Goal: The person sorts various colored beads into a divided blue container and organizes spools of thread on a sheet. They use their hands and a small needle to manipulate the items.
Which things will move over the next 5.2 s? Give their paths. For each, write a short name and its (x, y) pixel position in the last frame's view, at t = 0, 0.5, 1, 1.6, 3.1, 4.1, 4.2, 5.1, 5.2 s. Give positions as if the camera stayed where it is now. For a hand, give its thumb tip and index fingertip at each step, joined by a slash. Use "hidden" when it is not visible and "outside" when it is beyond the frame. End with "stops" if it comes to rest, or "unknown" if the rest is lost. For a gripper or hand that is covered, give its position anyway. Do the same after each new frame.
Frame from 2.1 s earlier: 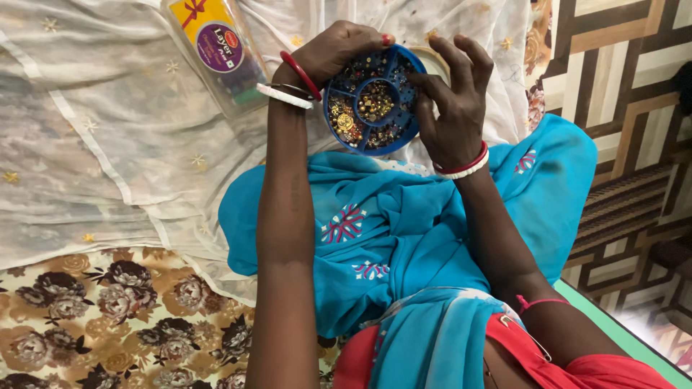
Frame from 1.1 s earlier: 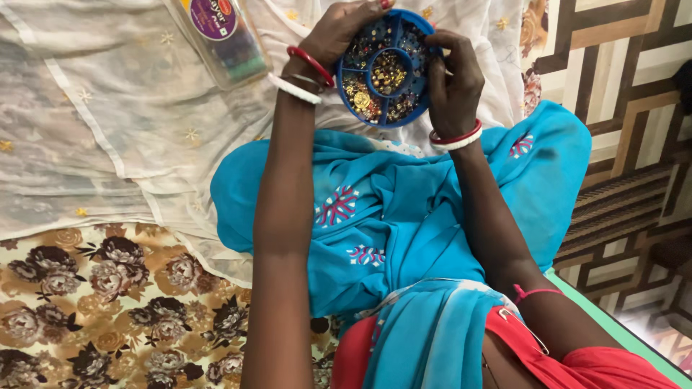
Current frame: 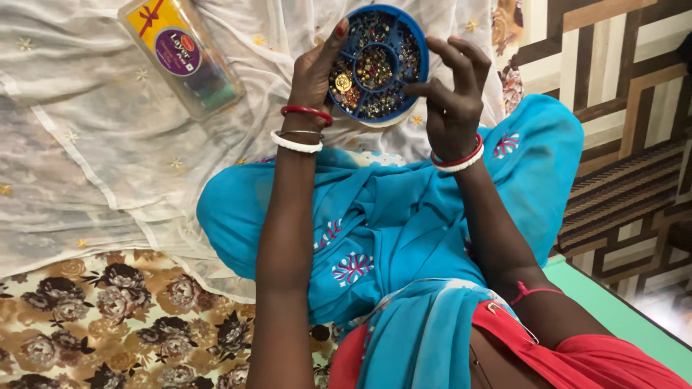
left hand: (338, 32)/(356, 37) (334, 27)/(353, 29) (332, 32)/(351, 37) (340, 36)/(356, 46) (329, 40)/(355, 51) (333, 37)/(364, 50) stops
right hand: (427, 89)/(409, 90) (399, 91)/(385, 92) (409, 94)/(388, 91) (353, 106)/(358, 105) (399, 107)/(384, 98) (365, 118)/(353, 105) (356, 117)/(347, 104) (350, 112)/(346, 81) (349, 116)/(347, 91)

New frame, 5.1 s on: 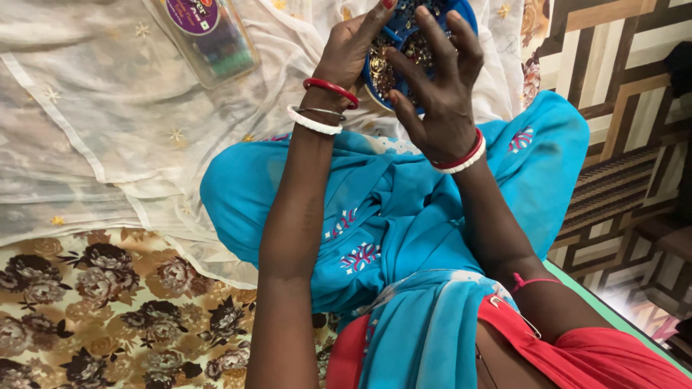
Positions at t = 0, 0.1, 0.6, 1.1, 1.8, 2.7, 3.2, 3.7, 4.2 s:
round blue divided bead container: (418, 51) (418, 51) (415, 50) (418, 56) (410, 95) (411, 96) stops
left hand: (380, 7)/(406, 19) (379, 4)/(407, 18) (377, 2)/(399, 20) (384, 6)/(405, 22) (404, 40)/(414, 53) (408, 41)/(416, 62) (412, 41)/(404, 75) (411, 42)/(410, 72) (412, 40)/(415, 69)
right hand: (389, 91)/(389, 55) (387, 95)/(388, 67) (409, 102)/(407, 85) (456, 75)/(443, 50) (450, 87)/(434, 56) (446, 75)/(432, 57) (448, 65)/(432, 52) (441, 74)/(429, 67) (452, 60)/(442, 50)

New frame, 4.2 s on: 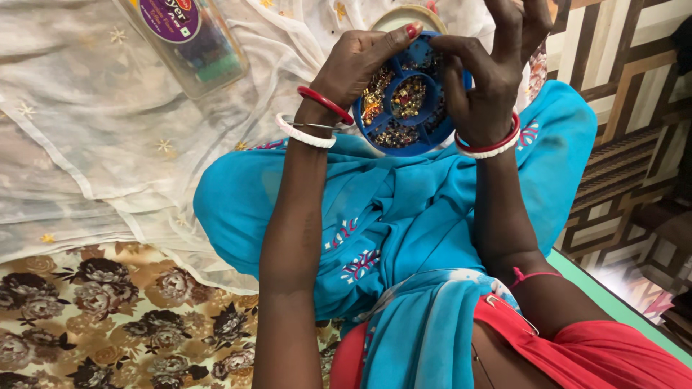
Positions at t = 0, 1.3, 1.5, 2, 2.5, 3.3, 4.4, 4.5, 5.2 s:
round blue divided bead container: (411, 94) (417, 98) (416, 99) (408, 99) (399, 87) (351, 11) (354, 20) (356, 17) (374, 21)
left hand: (406, 35)/(410, 64) (420, 37)/(436, 46) (420, 36)/(435, 47) (415, 32)/(429, 32) (401, 17)/(414, 22) (318, 0)/outside outside/(307, 15) outside/(313, 7) (339, 0)/outside
right hand: (449, 56)/(439, 46) (437, 64)/(435, 54) (433, 64)/(444, 65) (456, 94)/(464, 97) (443, 95)/(475, 65) (415, 64)/(423, 37) (374, 87)/(383, 71) (375, 84)/(378, 63) (379, 67)/(389, 50)

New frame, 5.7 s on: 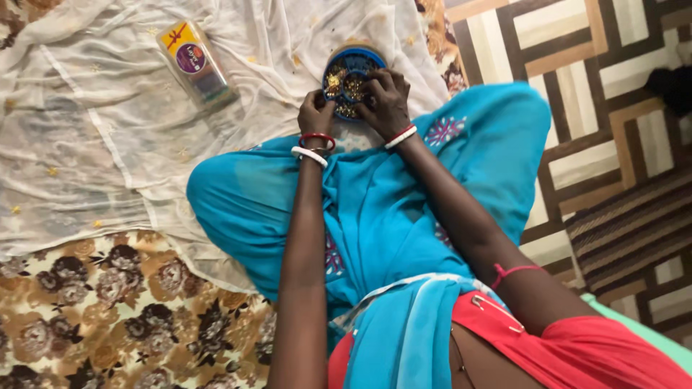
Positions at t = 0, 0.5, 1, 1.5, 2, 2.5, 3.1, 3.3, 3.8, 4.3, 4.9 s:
round blue divided bead container: (356, 83) (366, 72) (371, 64) (371, 64) (379, 60) (376, 64) (352, 20) (333, 4) (339, 14) stops
clear plastic thread box: (197, 67) (197, 67) (197, 67) (197, 67) (197, 67) (197, 67) (216, 41) (280, 55) (348, 81) (362, 85) (362, 85)
clear box lid with yellow and purple label: (191, 59) (191, 59) (191, 59) (191, 59) (191, 59) (191, 59) (212, 37) (278, 51) (310, 66) (302, 55) (302, 56)
purple thread spool: hidden hidden hidden hidden hidden hidden hidden hidden (347, 98) (357, 101) (343, 84)
left hand: (332, 102)/(324, 92) (341, 87)/(327, 74) (355, 80)/(328, 63) (352, 78)/(332, 60) (348, 79)/(337, 58) (314, 69)/(308, 64) (248, 51)/(190, 60) (302, 65)/(250, 70) (315, 89)/(293, 83) (298, 79)/(285, 85) (331, 83)/(325, 71)
right hand: (359, 106)/(365, 90) (368, 96)/(366, 65) (368, 71)/(368, 62) (384, 59)/(390, 54) (367, 67)/(361, 61) (400, 59)/(409, 45) (376, 36)/(385, 18) (358, 21)/(367, 9) (373, 67)/(368, 56) (364, 114)/(368, 90) (364, 81)/(365, 73)

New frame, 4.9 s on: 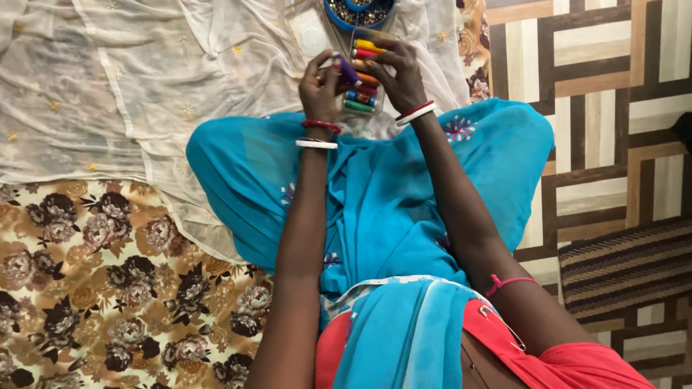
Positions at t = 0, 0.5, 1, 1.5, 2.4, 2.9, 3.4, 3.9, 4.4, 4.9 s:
purple thread spool: (347, 69) (312, 54) (311, 50) (329, 51) stops
orange thread spool: (368, 79) (341, 38) (329, 40) stops
red thread spool: (365, 54) (365, 54) (366, 48) (367, 43) (313, 54) (314, 47) stops
tan thread spool: (362, 66) (362, 66) (362, 66) (362, 66) (312, 52) (337, 64) (338, 63) (338, 62) (328, 57) (325, 56)
yellow thread spool: (370, 45) (376, 39) (383, 33) (370, 29) (375, 37) (375, 53) (374, 43) (365, 61) (372, 60) (380, 48)
left hand: (335, 64)/(331, 52) (323, 55)/(307, 50) (323, 58)/(306, 63) (330, 63)/(313, 64) (330, 74)/(317, 71) (331, 71)/(314, 71) (330, 73)/(314, 72) (329, 73)/(314, 73) (328, 69)/(306, 64) (306, 41)/(309, 36)
right hand: (367, 68)/(370, 61) (344, 54)/(356, 50) (368, 28)/(369, 18) (377, 67)/(373, 39) (372, 13)/(373, 7) (369, 64)/(372, 40) (389, 35)/(384, 26) (372, 64)/(369, 28) (369, 54)/(373, 39) (383, 35)/(384, 23)

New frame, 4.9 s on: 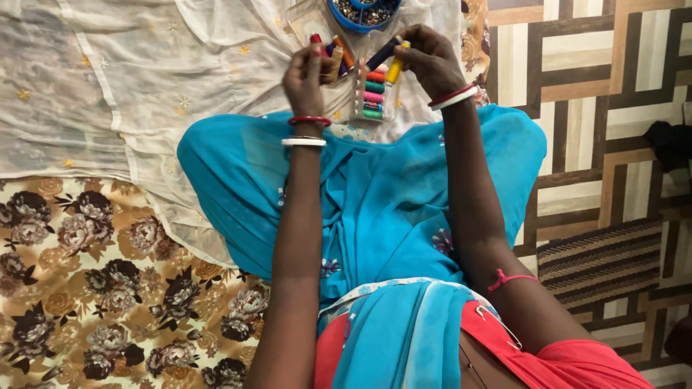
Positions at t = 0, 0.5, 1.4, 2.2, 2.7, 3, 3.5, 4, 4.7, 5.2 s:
yellow thread spool: (397, 64) (385, 34) (320, 28) stops
navy thread spool: (382, 54) (309, 23) (323, 46) stops
pale pink thread spool: (379, 68) (379, 68) (370, 60) (366, 63) (365, 65) (364, 64) (375, 60) (342, 37) (294, 36) (294, 36)
red-orange thread spool: (375, 77) (375, 77) (375, 77) (375, 77) (375, 77) (375, 77) (375, 77) (375, 77) (367, 75) (361, 88)
left hand: (316, 49)/(320, 44) (306, 23)/(307, 19) (315, 28)/(307, 17) (352, 47)/(345, 46) (350, 47)/(345, 45) (351, 47)/(344, 45) (374, 54)/(364, 48) (346, 24)/(340, 32) (356, 71)/(347, 68) (353, 76)/(346, 68)
right hand: (400, 50)/(401, 37) (395, 8)/(389, 4) (375, 63)/(368, 53) (374, 65)/(376, 67) (376, 68)/(380, 63) (372, 68)/(378, 56) (387, 58)/(385, 60) (385, 49)/(388, 50) (370, 81)/(368, 73) (356, 94)/(363, 82)

